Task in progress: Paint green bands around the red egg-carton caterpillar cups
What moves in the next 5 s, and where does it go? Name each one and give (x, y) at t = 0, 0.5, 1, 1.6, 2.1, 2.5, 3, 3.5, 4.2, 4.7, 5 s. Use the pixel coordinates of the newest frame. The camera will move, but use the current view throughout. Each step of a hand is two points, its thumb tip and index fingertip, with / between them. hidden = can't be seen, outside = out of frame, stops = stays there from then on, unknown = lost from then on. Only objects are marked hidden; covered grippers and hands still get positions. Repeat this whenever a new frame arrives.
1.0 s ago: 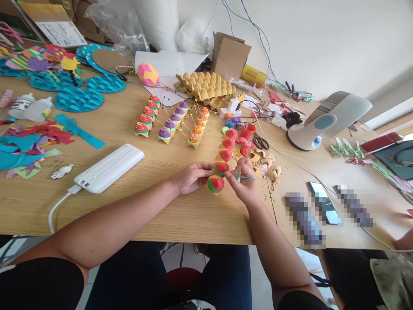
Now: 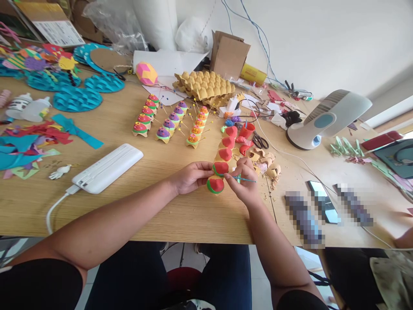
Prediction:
left hand: (216, 173)/(221, 169) (218, 175)/(224, 172) (219, 177)/(224, 173) (219, 178)/(222, 176) (220, 178)/(223, 176) stops

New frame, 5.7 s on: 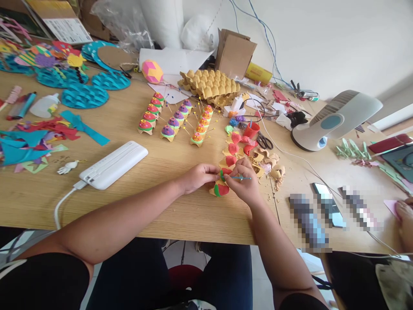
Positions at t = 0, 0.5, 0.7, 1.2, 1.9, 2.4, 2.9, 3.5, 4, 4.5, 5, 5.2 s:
egg-carton strip with red cups and green bands: (228, 161) (228, 162) (229, 162) (229, 163) (230, 161) (228, 153) (227, 152) (226, 150) stops
thin teal paintbrush: (237, 177) (237, 177) (238, 177) (239, 176) (254, 168) (250, 174) (249, 173) (244, 173) stops
left hand: (225, 179)/(226, 178) (225, 179)/(225, 179) (226, 179)/(225, 180) (225, 179)/(224, 180) (225, 178)/(228, 176) (218, 170)/(224, 165) stops
right hand: (225, 173)/(233, 180) (225, 173)/(234, 180) (225, 173)/(234, 180) (225, 171)/(234, 178) (241, 161)/(246, 168) (241, 161)/(236, 168) (236, 169)/(237, 170) (232, 172)/(234, 174) (230, 169)/(230, 173) (229, 171)/(230, 177) stops

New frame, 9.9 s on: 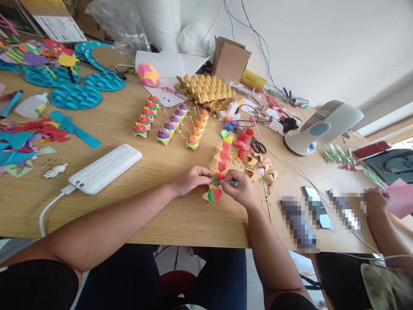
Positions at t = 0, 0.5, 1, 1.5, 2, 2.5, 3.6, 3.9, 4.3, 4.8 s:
egg-carton strip with red cups and green bands: (220, 167) (221, 168) (220, 168) (221, 169) (225, 166) (220, 152) (224, 155) (224, 155) (223, 154) (220, 153)
thin teal paintbrush: (232, 183) (233, 181) (232, 182) (233, 181) (247, 171) (243, 181) (236, 180) (238, 180) (236, 180) (232, 176)
left hand: (216, 183)/(221, 182) (217, 181)/(221, 182) (217, 182)/(221, 182) (218, 182)/(222, 183) (217, 178)/(221, 177) (210, 166)/(217, 164) (212, 170)/(218, 167) stops
right hand: (221, 182)/(227, 185) (220, 181)/(227, 185) (221, 182)/(229, 186) (221, 180)/(228, 184) (239, 164)/(239, 169) (233, 169)/(228, 176) (224, 174)/(222, 174) (227, 172)/(223, 177) (225, 173)/(221, 172) (223, 173)/(221, 171)

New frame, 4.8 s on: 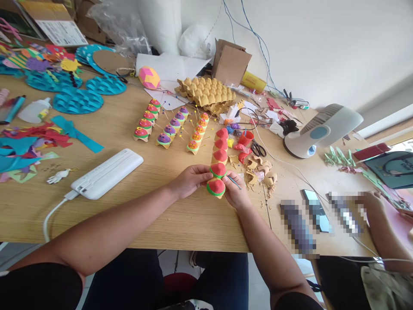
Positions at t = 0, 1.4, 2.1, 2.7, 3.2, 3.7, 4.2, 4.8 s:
left hand: (214, 176)/(218, 172) (210, 168)/(214, 176) (213, 175)/(214, 177) (209, 170)/(215, 169) (212, 173)/(218, 170) (212, 175)/(218, 172) stops
right hand: (223, 178)/(221, 175) (217, 184)/(218, 182) (221, 179)/(221, 179) (234, 171)/(224, 173) (228, 181)/(231, 180) (226, 182)/(228, 184) (225, 183)/(228, 188) (226, 183)/(229, 188)

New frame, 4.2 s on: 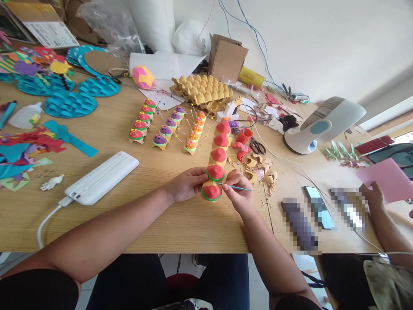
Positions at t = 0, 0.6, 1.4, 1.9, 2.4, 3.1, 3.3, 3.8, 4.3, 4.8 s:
thin teal paintbrush: (235, 187) (235, 186) (235, 190) (235, 190) (237, 186) (237, 188) (237, 188) (238, 187) (246, 184) (235, 185)
right hand: (222, 184)/(226, 189) (223, 183)/(227, 188) (220, 185)/(226, 192) (221, 185)/(226, 192) (225, 185)/(230, 190) (223, 185)/(229, 190) (223, 185)/(229, 190) (228, 186)/(233, 189) (233, 178)/(230, 193) (219, 183)/(218, 185)

